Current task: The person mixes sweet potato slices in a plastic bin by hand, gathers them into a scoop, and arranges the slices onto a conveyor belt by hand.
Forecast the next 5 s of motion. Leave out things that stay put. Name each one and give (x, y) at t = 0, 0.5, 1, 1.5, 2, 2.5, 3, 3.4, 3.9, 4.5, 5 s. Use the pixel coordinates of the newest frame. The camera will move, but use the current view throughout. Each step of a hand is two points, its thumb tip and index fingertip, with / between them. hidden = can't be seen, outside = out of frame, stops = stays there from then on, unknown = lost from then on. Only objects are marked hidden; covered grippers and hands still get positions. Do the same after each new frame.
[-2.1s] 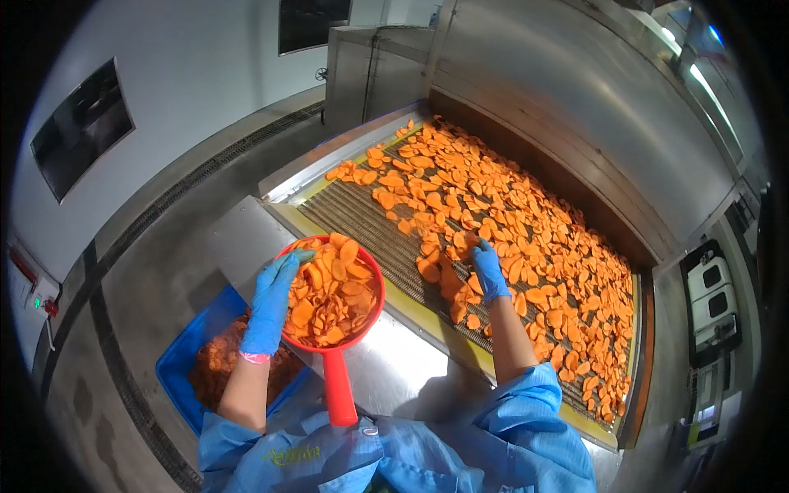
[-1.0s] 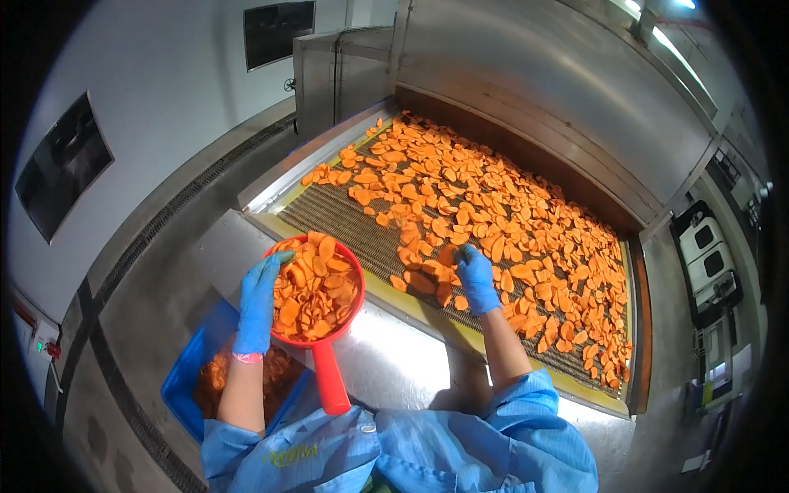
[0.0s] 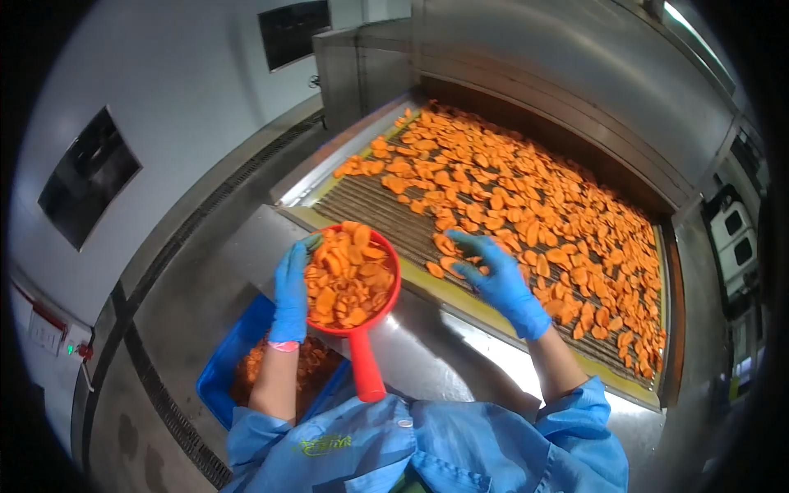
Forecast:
red plastic scoop with handle: (349, 285) (337, 288) (340, 285) (343, 284) (334, 286) (312, 277) stops
handful of orange sweet potato slices: hidden hidden hidden (324, 282) (309, 279) (320, 196) (419, 191) (385, 183) (361, 203) hidden hidden
left hand: (297, 246)/(314, 240) (291, 253)/(288, 233) (301, 250)/(298, 236) (299, 252)/(298, 239) (285, 262)/(291, 243) (262, 259)/(264, 237) stops
right hand: (454, 269)/(453, 235) (324, 293)/(308, 260) (340, 318)/(302, 275) (322, 310)/(297, 287) (312, 297)/(295, 291) (317, 195)/(315, 185) (419, 179)/(431, 187) (384, 168)/(387, 164) (372, 155)/(378, 140) (322, 186)/(317, 162) (313, 314)/(283, 276)

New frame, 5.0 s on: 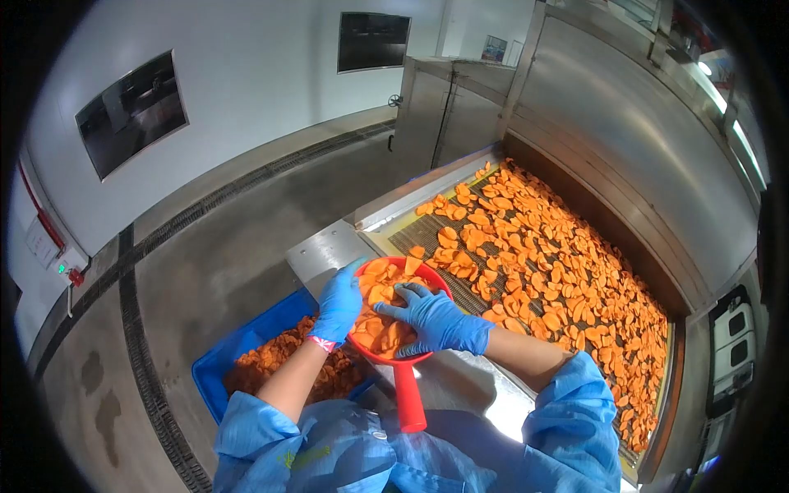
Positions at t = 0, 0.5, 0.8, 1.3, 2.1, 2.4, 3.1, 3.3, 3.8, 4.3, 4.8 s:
red plastic scoop with handle: (398, 314) (396, 316) (398, 314) (396, 316) (394, 318) (393, 317) (373, 309) stops
handful of orange sweet potato slices: (392, 313) (389, 308) (417, 264) (438, 220) (439, 235) (438, 248) (438, 248) (438, 248) hidden hidden hidden
left hand: (356, 280)/(363, 261) (354, 282)/(360, 262) (353, 284)/(360, 263) (352, 283)/(360, 262) (352, 283)/(358, 264) (352, 282)/(361, 262) (330, 275)/(334, 257) stops
right hand: (403, 353)/(379, 308) (404, 317)/(390, 310) (424, 258)/(421, 250) (449, 203)/(442, 207) (459, 227)/(456, 219) (481, 271)/(471, 254) (470, 283)/(471, 270) (456, 295)/(461, 283) (480, 275)/(482, 263) (436, 211)/(436, 202) (428, 218)/(431, 207)

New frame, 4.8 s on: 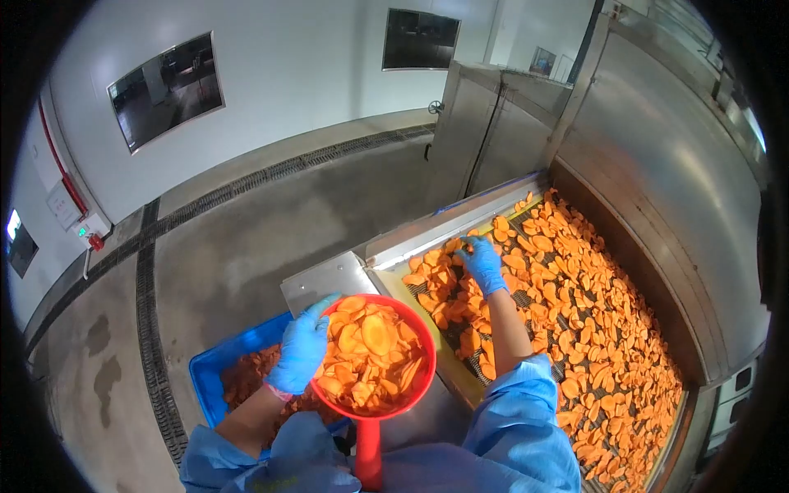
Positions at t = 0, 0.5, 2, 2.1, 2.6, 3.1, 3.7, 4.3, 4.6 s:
right hand: (455, 254)/(461, 241) (445, 276)/(448, 263) (503, 310)/(505, 300) (499, 321)/(507, 301) (512, 309)/(527, 296) (444, 245)/(470, 227) (479, 258)/(481, 247) (460, 261)/(458, 253) (474, 269)/(482, 254)

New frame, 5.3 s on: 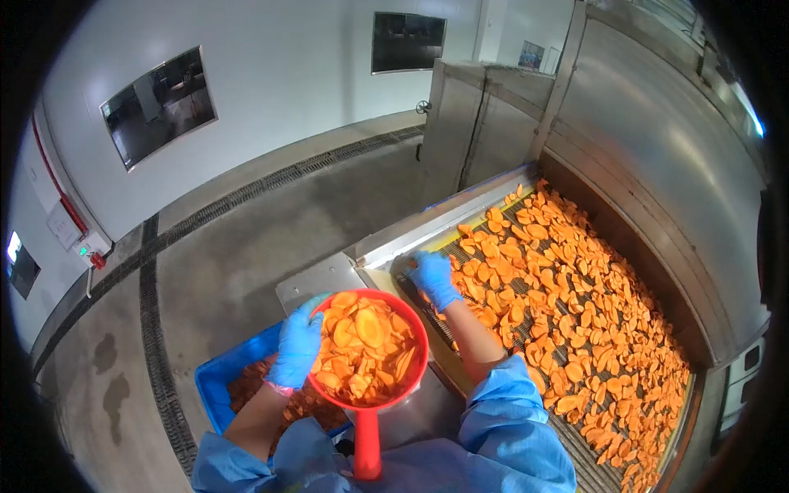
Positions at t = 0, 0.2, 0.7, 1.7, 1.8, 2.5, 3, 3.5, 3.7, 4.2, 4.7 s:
red plastic scoop with handle: (367, 355) (365, 355) (364, 356) (363, 353) (362, 353) (364, 352) (362, 351) (361, 351) (363, 349) (371, 372) (372, 373)
left hand: (321, 315)/(327, 295) (321, 316)/(327, 295) (321, 316)/(326, 297) (320, 314)/(325, 297) (320, 314)/(324, 297) (319, 315)/(325, 298) (318, 314)/(322, 296) (318, 314)/(322, 297) (318, 315)/(323, 299) (335, 326)/(347, 311) (345, 336)/(358, 321)
right hand: (405, 270)/(410, 263) (449, 259)/(452, 243) (474, 229)/(475, 220) (522, 247)/(524, 244) (528, 243)/(530, 237) (422, 296)/(417, 279) (510, 277)/(524, 258) (536, 269)/(540, 256) (533, 283)/(543, 263) (357, 363)/(348, 320) (349, 391)/(335, 357)

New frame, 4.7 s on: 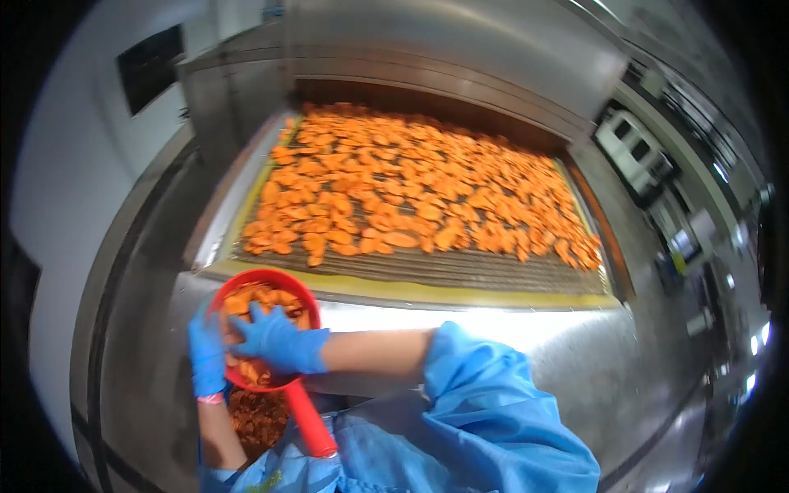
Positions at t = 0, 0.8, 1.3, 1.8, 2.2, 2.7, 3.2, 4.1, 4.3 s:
handful of orange sweet potato slices: (244, 330) (258, 319) (295, 249) (556, 239) (561, 254) (580, 252) (585, 256) (575, 279) (575, 279)
left hand: (220, 322)/(221, 305) (228, 307)/(231, 286) (229, 303)/(234, 283) (224, 303)/(227, 284) (221, 304)/(221, 283) stops
right hand: (266, 364)/(231, 347) (264, 334)/(242, 310) (304, 271)/(294, 249) (586, 230)/(565, 226) (571, 252)/(570, 245) (587, 250)/(586, 243) (595, 249)/(595, 241) (617, 271)/(627, 254) (615, 276)/(624, 257)

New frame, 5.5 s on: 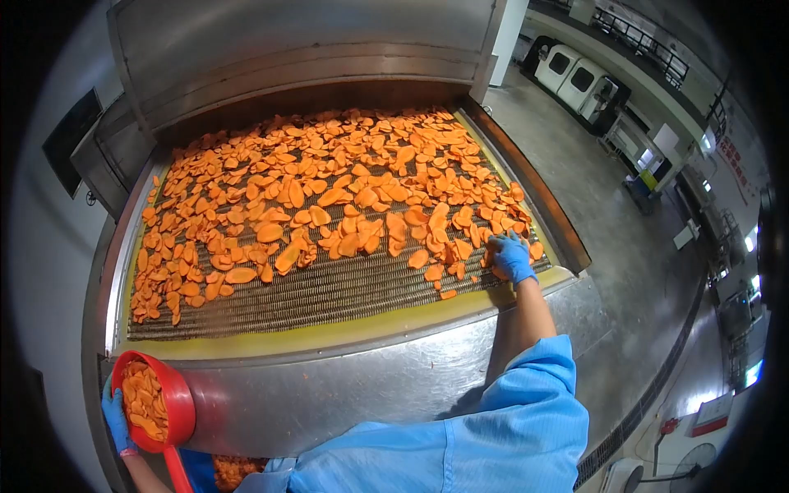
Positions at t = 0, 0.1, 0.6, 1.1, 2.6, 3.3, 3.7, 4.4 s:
red plastic scoop with handle: (153, 404) (153, 406) (154, 405) (154, 404) (164, 406) (170, 396) stops
handful of orange sweet potato slices: hidden hidden hidden hidden (148, 409) (119, 369) (187, 291) (352, 256)
left hand: (118, 389)/(113, 372) (118, 390)/(113, 373) (118, 391)/(113, 373) (118, 391)/(116, 375) (129, 383)/(128, 366) stops
right hand: (498, 250)/(491, 242) (490, 247)/(483, 238) (463, 245)/(459, 234) (461, 232)/(459, 219) (173, 427)/(151, 415) (113, 372)/(115, 357) (185, 279)/(185, 283) (368, 250)/(366, 231)

